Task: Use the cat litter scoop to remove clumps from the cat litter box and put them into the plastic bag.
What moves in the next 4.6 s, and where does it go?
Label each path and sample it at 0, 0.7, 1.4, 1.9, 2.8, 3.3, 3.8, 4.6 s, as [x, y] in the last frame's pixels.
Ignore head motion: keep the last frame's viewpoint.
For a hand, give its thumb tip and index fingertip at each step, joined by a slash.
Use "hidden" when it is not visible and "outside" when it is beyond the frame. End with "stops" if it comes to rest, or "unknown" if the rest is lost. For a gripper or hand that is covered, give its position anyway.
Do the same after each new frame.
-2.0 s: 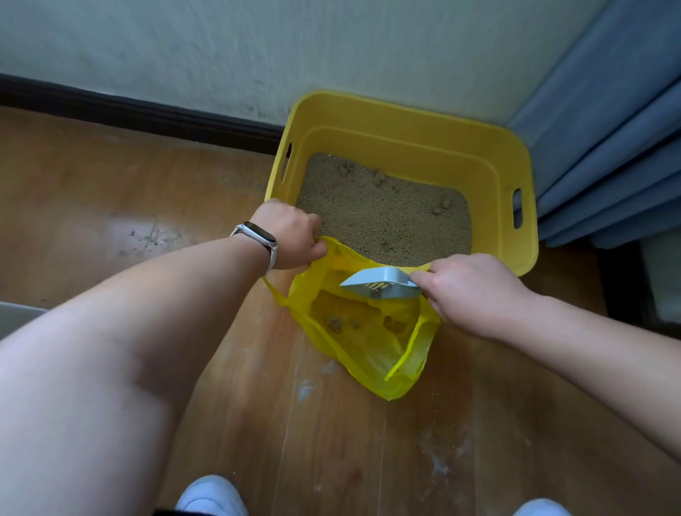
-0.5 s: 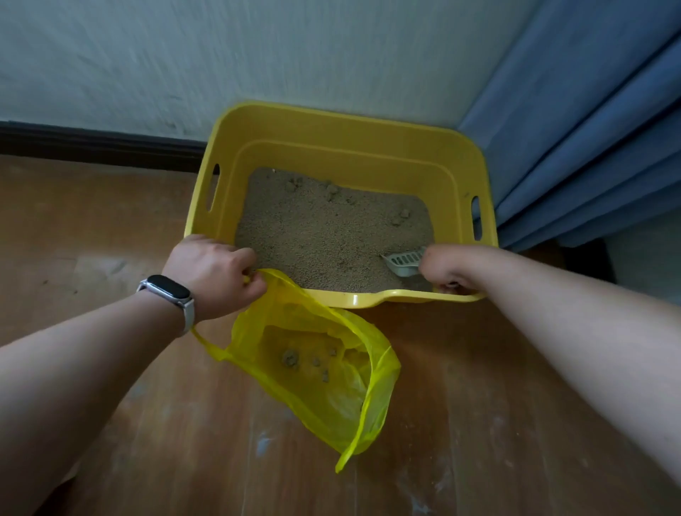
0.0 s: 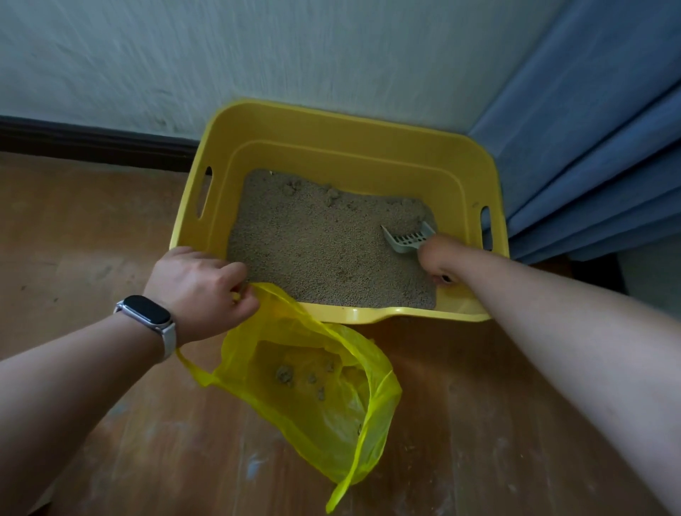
light blue litter scoop: [411, 239] [412, 204] [410, 202] [410, 203] [380, 205] [355, 203] [318, 199] [275, 194]
yellow plastic bag: [312, 385] [312, 380] [310, 372] stops
right hand: [431, 264]/[430, 265] [434, 193]/[442, 197] [419, 198]/[441, 190] [424, 199]/[423, 184] [392, 205]/[396, 202] [366, 207]/[376, 209] [334, 206]/[344, 208] [291, 210]/[298, 211]

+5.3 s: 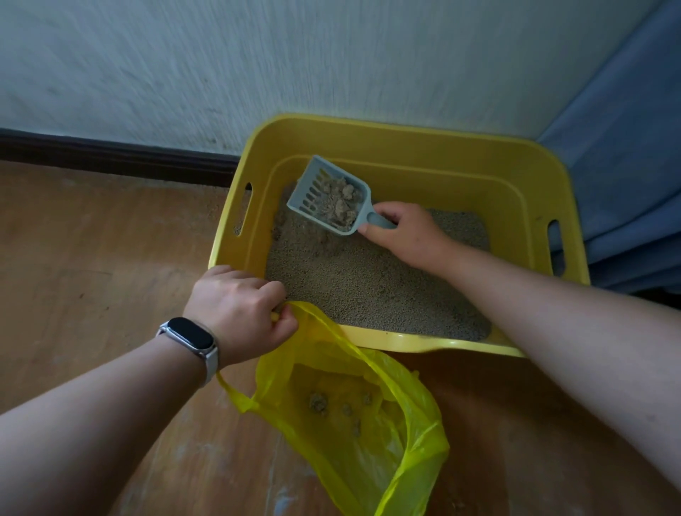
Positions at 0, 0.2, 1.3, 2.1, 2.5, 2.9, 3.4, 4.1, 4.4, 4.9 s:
light blue litter scoop: [336, 199] [361, 206] [356, 369] [373, 376] [393, 346] [443, 263] [451, 262] [363, 242] [355, 238] [329, 231]
yellow plastic bag: [349, 411] [349, 415] [342, 438] [340, 437] [338, 434] [341, 429] [342, 426] [338, 415] [341, 411] [346, 409]
left hand: [285, 303]/[263, 316] [287, 301]/[263, 316] [294, 305]/[268, 310] [293, 306]/[268, 304] [292, 304]/[265, 305] [296, 306]/[270, 301] [294, 309]/[264, 310] stops
right hand: [360, 226]/[360, 226] [386, 234]/[386, 234] [408, 401]/[402, 365] [456, 421]/[443, 390] [458, 393]/[444, 380] [480, 264]/[492, 272] [468, 253]/[485, 254] [370, 244]/[377, 252] [357, 241]/[367, 248] [327, 234]/[346, 245]

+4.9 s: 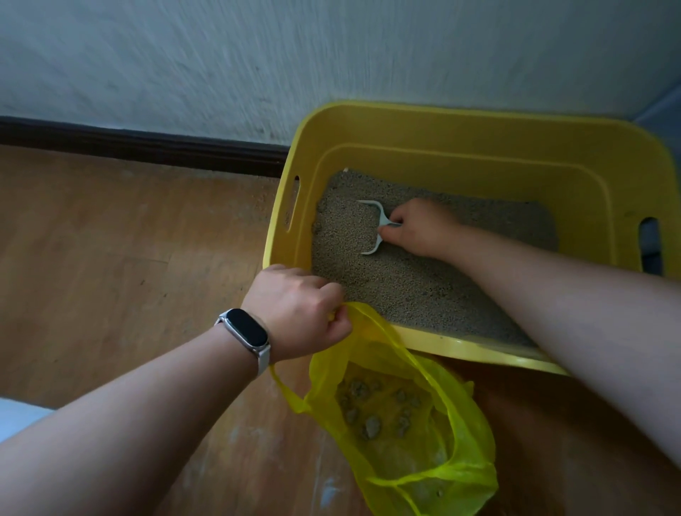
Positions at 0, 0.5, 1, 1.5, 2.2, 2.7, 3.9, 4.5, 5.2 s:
light blue litter scoop: [379, 225] [363, 232] [348, 246] [404, 220] [461, 241] [483, 253] [403, 362] [417, 362] [420, 270]
yellow plastic bag: [402, 418] [401, 421] [400, 422] [400, 429] [398, 437] [393, 437] [391, 444] [395, 447] [394, 435]
left hand: [339, 307]/[317, 314] [340, 308]/[317, 314] [339, 307]/[316, 313] [342, 306]/[316, 315] [353, 302]/[322, 305] [352, 307]/[324, 305] [346, 316]/[319, 306] [350, 313]/[320, 305] [350, 309]/[324, 303]
right hand: [376, 228]/[396, 240] [374, 237]/[386, 249] [368, 250]/[381, 264] [437, 232]/[446, 251] [502, 267]/[510, 295] [529, 286]/[534, 311] [497, 428]/[482, 394] [490, 421]/[474, 386] [451, 291]/[455, 303]

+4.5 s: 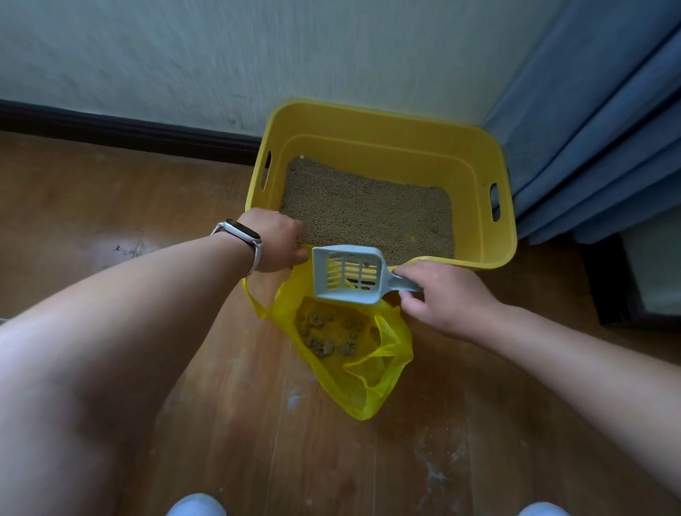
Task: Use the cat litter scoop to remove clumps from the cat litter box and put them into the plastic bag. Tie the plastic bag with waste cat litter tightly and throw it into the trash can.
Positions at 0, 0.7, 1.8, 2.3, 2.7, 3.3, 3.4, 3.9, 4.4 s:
light blue litter scoop: [356, 275] [358, 222] [356, 229] stops
yellow plastic bag: [343, 338] [342, 330] [331, 331] [328, 333] [350, 316] [452, 247] [462, 250] [484, 273] [473, 291]
left hand: [308, 244]/[286, 239] [308, 241]/[288, 239] [308, 252]/[291, 236] [260, 287]/[241, 285] [284, 240]/[279, 249] [447, 142]/[418, 160] [451, 153]/[440, 158] [522, 247]/[500, 234] [496, 248]/[479, 243]
right hand: [400, 291]/[391, 275] [377, 228]/[381, 237] [366, 362]/[360, 342] [405, 343]/[399, 343] [411, 315]/[409, 315] [487, 189]/[497, 211] [498, 179]/[496, 201] [500, 184]/[498, 199] [486, 226]/[479, 213]

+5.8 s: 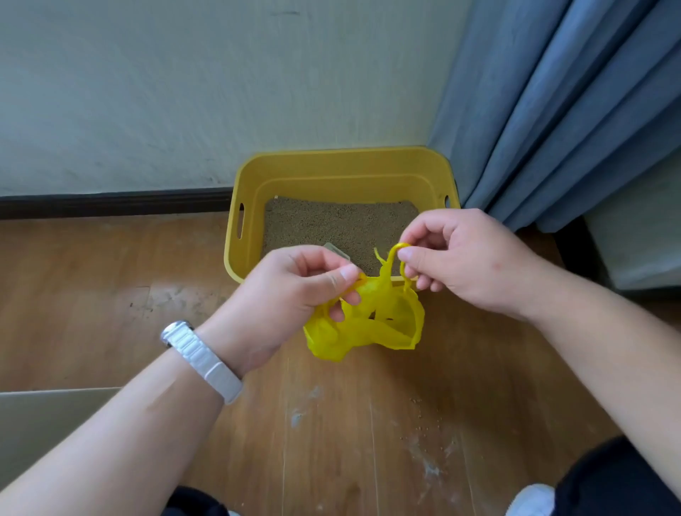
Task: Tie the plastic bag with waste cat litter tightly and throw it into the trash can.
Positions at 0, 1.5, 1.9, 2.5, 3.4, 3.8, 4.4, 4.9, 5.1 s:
yellow plastic bag: [365, 317] [386, 364] [388, 361] [378, 367] [359, 316] [350, 305] [357, 306] [360, 289] [367, 288]
left hand: [359, 273]/[358, 277] [401, 318]/[375, 298] [383, 303]/[361, 298] [369, 294]/[361, 308] [345, 253]/[355, 276] [349, 264]/[359, 268] [338, 267]/[343, 260] [271, 263]/[276, 268] [267, 262]/[271, 266]
right hand: [400, 252]/[401, 256] [369, 282]/[367, 283] [371, 308]/[384, 319] [376, 305]/[371, 323] [351, 273]/[336, 249] [362, 266]/[360, 257] [371, 258]/[366, 258] [445, 243]/[437, 247] [463, 242]/[456, 248]

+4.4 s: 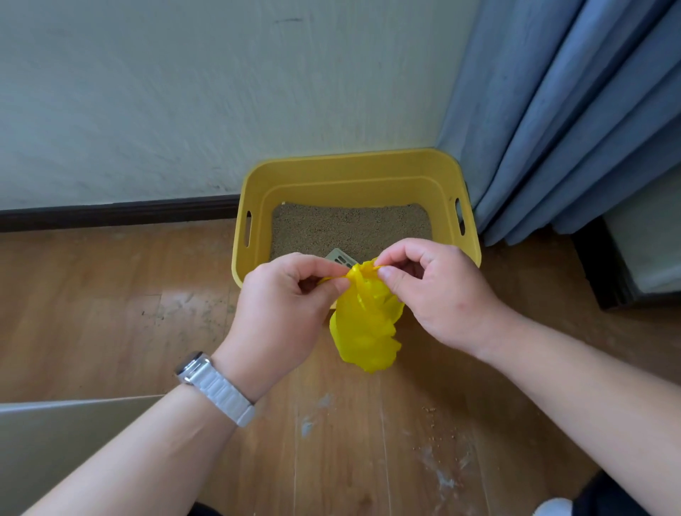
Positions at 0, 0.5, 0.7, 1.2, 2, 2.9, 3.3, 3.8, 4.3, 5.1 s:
yellow plastic bag: [365, 319] [368, 299] [376, 298] [372, 303] [375, 312] [601, 34] hidden hidden hidden hidden
left hand: [344, 279]/[349, 272] [276, 275]/[281, 280] [272, 272]/[276, 277] [322, 240]/[326, 247] [369, 254]/[367, 256] unknown
right hand: [378, 268]/[373, 270] [456, 250]/[448, 255] [475, 249]/[468, 254] [417, 236]/[421, 247] [378, 248]/[376, 239] [448, 191]/[466, 79] unknown

